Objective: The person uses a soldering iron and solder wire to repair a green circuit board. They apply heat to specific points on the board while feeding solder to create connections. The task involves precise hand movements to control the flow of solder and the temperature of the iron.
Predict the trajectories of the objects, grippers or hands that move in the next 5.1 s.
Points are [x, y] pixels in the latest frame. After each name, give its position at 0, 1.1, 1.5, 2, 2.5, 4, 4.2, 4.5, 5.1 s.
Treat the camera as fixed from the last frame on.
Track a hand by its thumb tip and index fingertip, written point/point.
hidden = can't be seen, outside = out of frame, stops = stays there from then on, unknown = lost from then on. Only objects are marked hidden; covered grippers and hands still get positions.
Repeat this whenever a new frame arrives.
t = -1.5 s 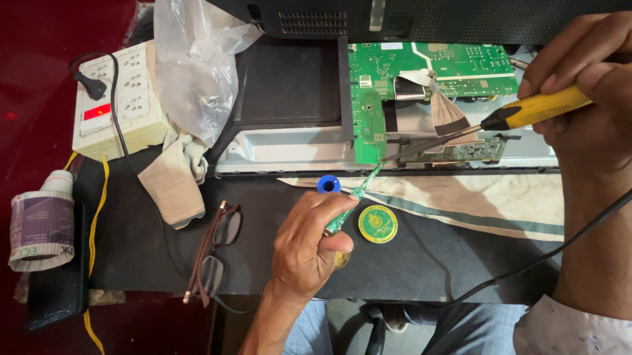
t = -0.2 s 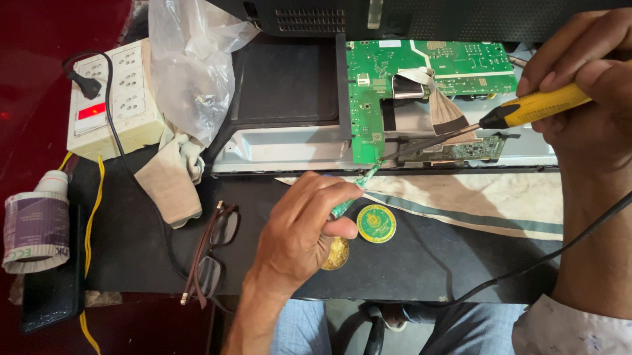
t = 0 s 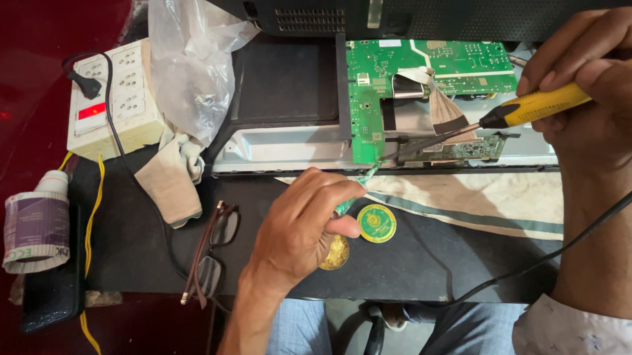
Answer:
green tester screwdriver: [357, 188] [355, 194] [356, 195] [358, 195] [357, 196] [350, 196] [341, 199] [348, 196] [395, 216]
left hand: [367, 228]/[358, 189] [358, 248]/[357, 196] [357, 254]/[360, 203] [356, 257]/[362, 208] [360, 257]/[363, 208] [345, 246]/[354, 206] [327, 235]/[345, 201] [337, 243]/[348, 200] [430, 284]/[414, 238]
right hand: [592, 58]/[559, 84] [595, 57]/[562, 77] [596, 64]/[563, 88] [594, 58]/[562, 77] [551, 69]/[557, 93] [589, 58]/[558, 86] [591, 60]/[559, 79] stops

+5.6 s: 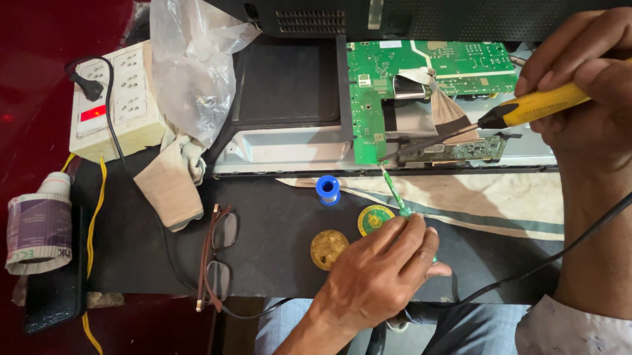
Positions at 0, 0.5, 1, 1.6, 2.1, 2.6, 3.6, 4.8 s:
green tester screwdriver: [406, 212] [408, 212] [409, 212] [410, 214] [368, 196] [360, 194] [352, 189] [344, 181]
left hand: [447, 274]/[431, 234] [455, 277]/[432, 232] [459, 279]/[433, 232] [466, 281]/[433, 228] [376, 247]/[374, 199] [354, 245]/[362, 197] [328, 227]/[350, 190] [314, 202]/[341, 180]
right hand: [591, 60]/[560, 82] [593, 61]/[562, 84] [591, 60]/[561, 88] [588, 60]/[556, 85] [590, 60]/[557, 89] [595, 60]/[560, 85] [605, 53]/[565, 76] [599, 56]/[562, 80]

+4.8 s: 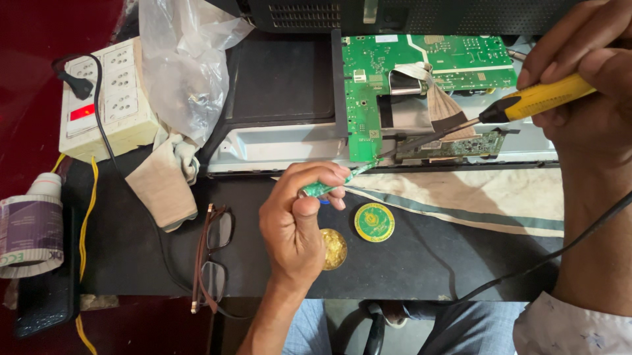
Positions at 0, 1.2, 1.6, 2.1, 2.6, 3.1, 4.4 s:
green tester screwdriver: [340, 179] [350, 217] [361, 209] [365, 208] [380, 212] [379, 215] [387, 216]
left hand: [309, 201]/[337, 178] [356, 277]/[352, 220] [374, 276]/[364, 216] [384, 276]/[370, 216] [417, 282]/[393, 226] [416, 286]/[392, 229] [426, 287]/[401, 240]

